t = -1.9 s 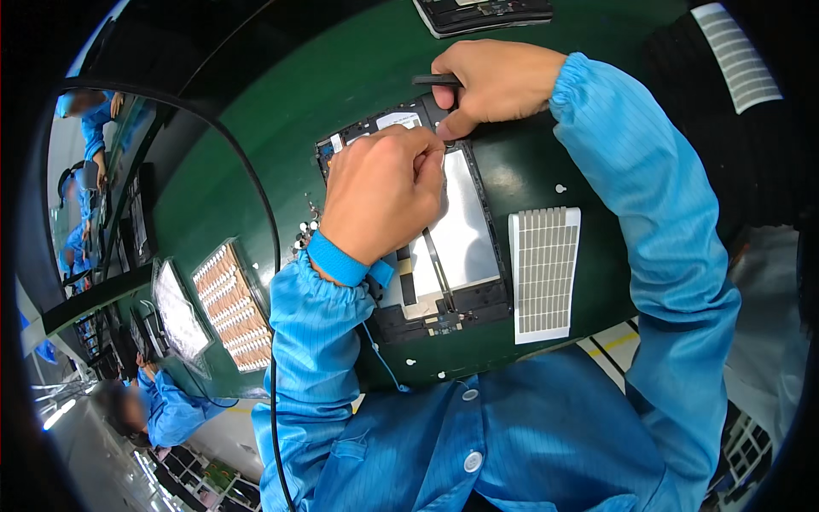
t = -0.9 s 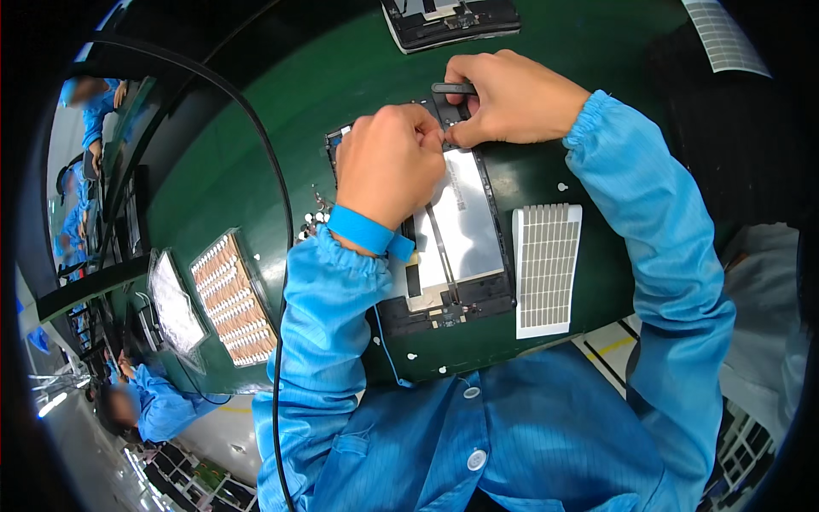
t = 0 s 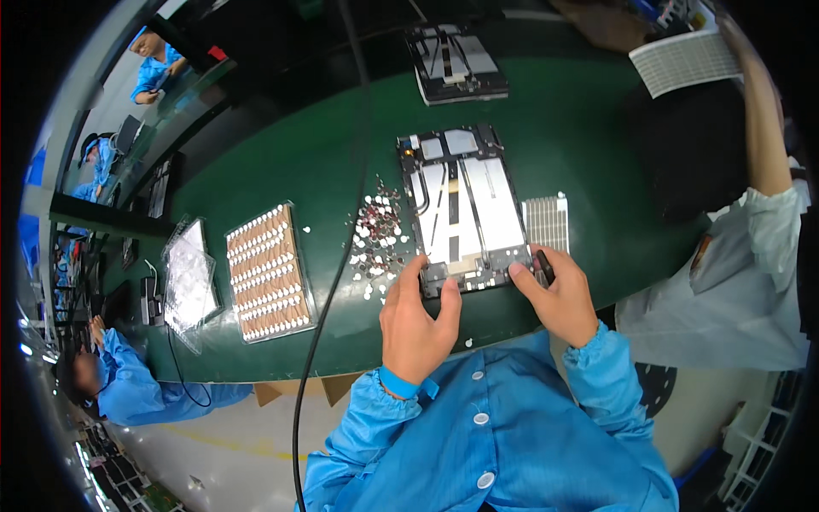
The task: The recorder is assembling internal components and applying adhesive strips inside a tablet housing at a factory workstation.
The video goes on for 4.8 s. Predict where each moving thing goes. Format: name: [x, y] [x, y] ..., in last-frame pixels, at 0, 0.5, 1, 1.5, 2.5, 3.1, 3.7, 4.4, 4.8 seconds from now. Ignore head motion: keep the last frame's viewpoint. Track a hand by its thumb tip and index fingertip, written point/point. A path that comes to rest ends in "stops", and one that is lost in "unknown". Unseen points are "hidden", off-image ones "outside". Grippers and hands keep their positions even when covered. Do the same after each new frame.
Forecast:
open tablet housing: [463, 210] [505, 137] [537, 48] [499, 42] stops
black tweezers: [544, 266] [623, 176] [593, 84] [594, 162] hidden hidden hidden hidden hidden
stack of black tablet housings: hidden [250, 22] [250, 22] [250, 22] hidden hidden hidden [236, 84] [316, 86]
open tablet housing: hidden outside outside outside hidden hidden hidden [187, 25] [257, 2]
left hand: [448, 283]/[419, 257] [443, 279]/[429, 251] [422, 277]/[414, 265] [417, 318]/[413, 306] [224, 64]/[229, 73] [220, 92]/[231, 95] [237, 86]/[254, 83] [208, 139]/[227, 127] [262, 160]/[286, 141]
right hand: [518, 267]/[531, 249] [593, 163]/[584, 151] [575, 75]/[578, 76] [588, 159]/[590, 145] [325, 35]/[330, 38] [419, 100]/[415, 90] [344, 70]/[329, 55] [280, 44]/[284, 78] [373, 76]/[377, 100]

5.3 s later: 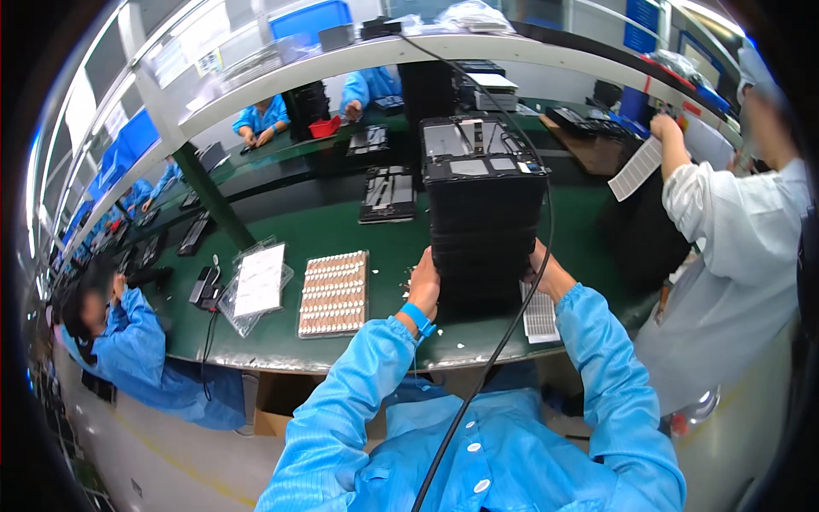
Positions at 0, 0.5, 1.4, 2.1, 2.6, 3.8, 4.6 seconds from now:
black tweezers: hidden hidden hidden [571, 314] [553, 342] hidden hidden
stack of black tablet housings: [484, 224] [488, 240] [511, 253] [517, 240] [517, 240] [519, 219] [510, 240]
open tablet housing: [479, 148] [495, 175] [517, 193] [522, 201] [522, 201] [521, 171] [516, 198]
sheet of grey adhesive strips: [540, 314] [540, 314] [574, 294] [582, 261] stops
left hand: [430, 249]/[443, 248] [437, 269]/[446, 266] [452, 280]/[457, 277] [501, 326]/[467, 341] [429, 192]/[426, 178] [464, 234]/[475, 238] [431, 257]/[446, 259]
right hand: [523, 224]/[515, 246] [527, 252]/[522, 273] [575, 304]/[583, 287] [549, 309]/[559, 299] [557, 327]/[560, 322] [588, 213]/[577, 226] [571, 246]/[556, 269]

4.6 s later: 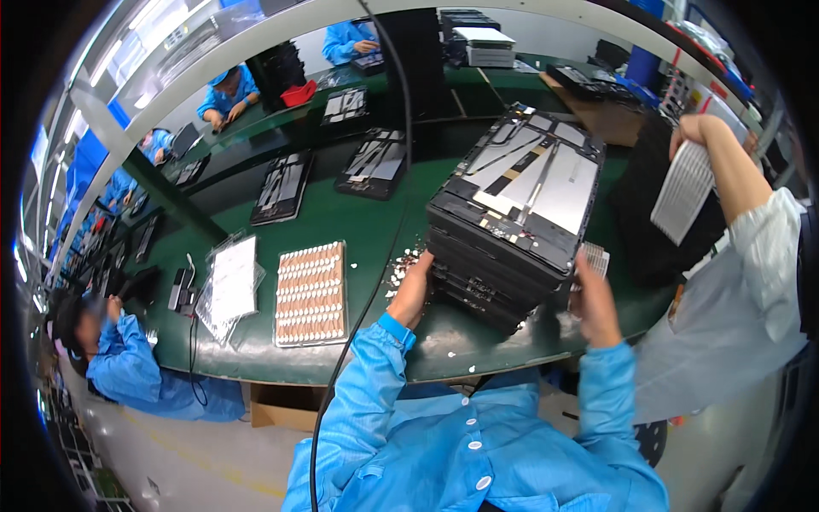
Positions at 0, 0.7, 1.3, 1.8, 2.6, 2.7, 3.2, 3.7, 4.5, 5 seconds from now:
black tweezers: hidden hidden hidden [581, 333] [635, 307] [625, 300] [608, 275] [604, 275] [631, 269] [538, 92]
open tablet housing: [522, 183] [517, 194] [528, 203] [519, 204] stops
left hand: [420, 247]/[438, 246] [434, 302]/[452, 296] [447, 308]/[452, 301] [527, 399]/[522, 399] [579, 327]/[575, 302] stops
right hand: [584, 241]/[564, 262] [546, 272]/[538, 265] [566, 284]/[556, 272] [578, 332]/[581, 315] [631, 287]/[612, 291] [644, 275]/[619, 281] [601, 271]/[600, 268] [590, 276]/[593, 269] [614, 269]/[615, 265] [519, 96]/[519, 107]

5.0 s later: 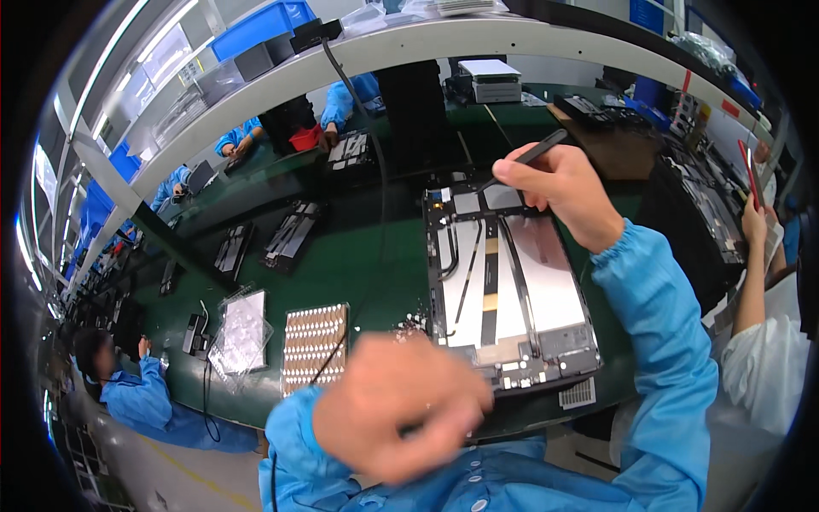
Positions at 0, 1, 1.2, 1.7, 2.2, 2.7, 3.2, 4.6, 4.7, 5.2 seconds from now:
black tweezers: [527, 156] [506, 159] [504, 164] [651, 286] [605, 315] [598, 318] [604, 184] [594, 130] [674, 180] [602, 404]
left hand: [466, 412]/[483, 399] [424, 233]/[442, 225] [443, 243]/[455, 233] [450, 486]/[459, 463] [592, 388]/[588, 359] [592, 386]/[587, 357] [579, 472]/[593, 442] [499, 218]/[509, 192] [450, 241]/[462, 207] [434, 371]/[426, 363]
right hand: [504, 167]/[507, 174] [475, 176]/[482, 183] [476, 185]/[484, 187] [622, 286]/[623, 278] [592, 320]/[593, 312] [586, 324]/[588, 319] [593, 185]/[578, 186] [600, 128]/[589, 124] [660, 183]/[638, 164] [586, 399]/[586, 396]

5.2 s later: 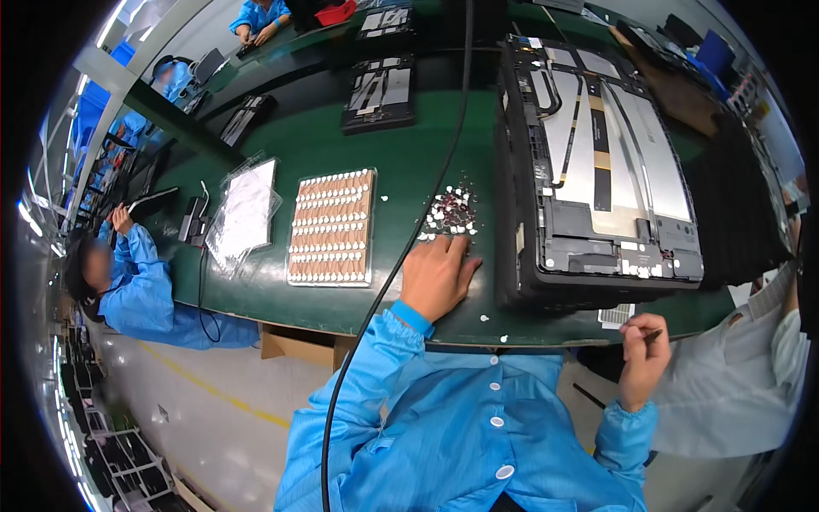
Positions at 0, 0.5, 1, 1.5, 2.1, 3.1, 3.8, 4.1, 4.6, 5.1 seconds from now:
black tweezers: [648, 335] [533, 370] [529, 382] [503, 390] [491, 389] [725, 104] [662, 84] [645, 66] [639, 60] [626, 53]
small wired component: hidden hidden [484, 357] [473, 343] [465, 351] [634, 68] [624, 88] [620, 89] [611, 86] hidden
left hand: [470, 259]/[462, 248] [425, 278]/[436, 281] [469, 360]/[479, 352] [466, 353]/[469, 341] [454, 363]/[458, 353] [613, 77]/[623, 68] [615, 94]/[615, 88] [619, 89]/[612, 87] [607, 81]/[591, 80] [600, 85]/[585, 82]
right hand: [633, 326]/[632, 322] [507, 367]/[511, 346] [488, 363]/[487, 342] [476, 357]/[483, 344] [468, 359]/[475, 352] [684, 94]/[675, 100] [631, 88]/[628, 91] [619, 89]/[625, 84] stops

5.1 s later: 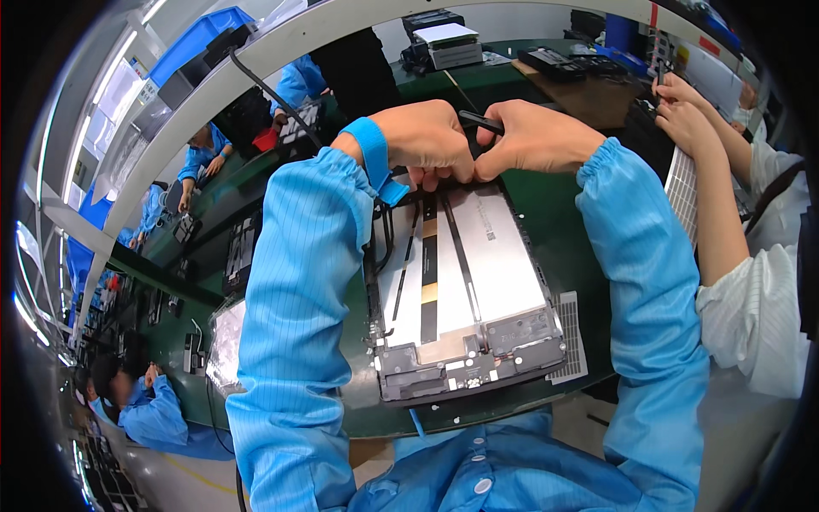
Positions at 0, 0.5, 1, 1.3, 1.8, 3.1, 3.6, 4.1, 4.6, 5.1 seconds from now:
black tweezers: [482, 123] [567, 270] hidden hidden hidden [604, 285] [559, 166] [443, 136] [438, 142] [621, 298]
open tablet housing: [458, 273] [444, 280] [498, 112] [531, 143] [504, 168] [504, 168] [504, 168] [504, 168] hidden hidden
left hand: [460, 178]/[449, 179] [407, 331]/[362, 267] [354, 272]/[335, 206] [335, 370]/[350, 348] [481, 456]/[488, 449] [593, 361]/[581, 326] [568, 458]/[576, 423] [376, 264]/[380, 249] [409, 243]/[411, 224] [373, 424]/[374, 421]
right hand: [481, 175]/[497, 154] [523, 259]/[527, 234] [549, 105]/[537, 111] [552, 141]/[550, 143] [553, 181]/[549, 195] [576, 295]/[580, 288] [520, 173]/[522, 182] [405, 164]/[424, 170] [410, 165]/[430, 154] [592, 295]/[600, 286]

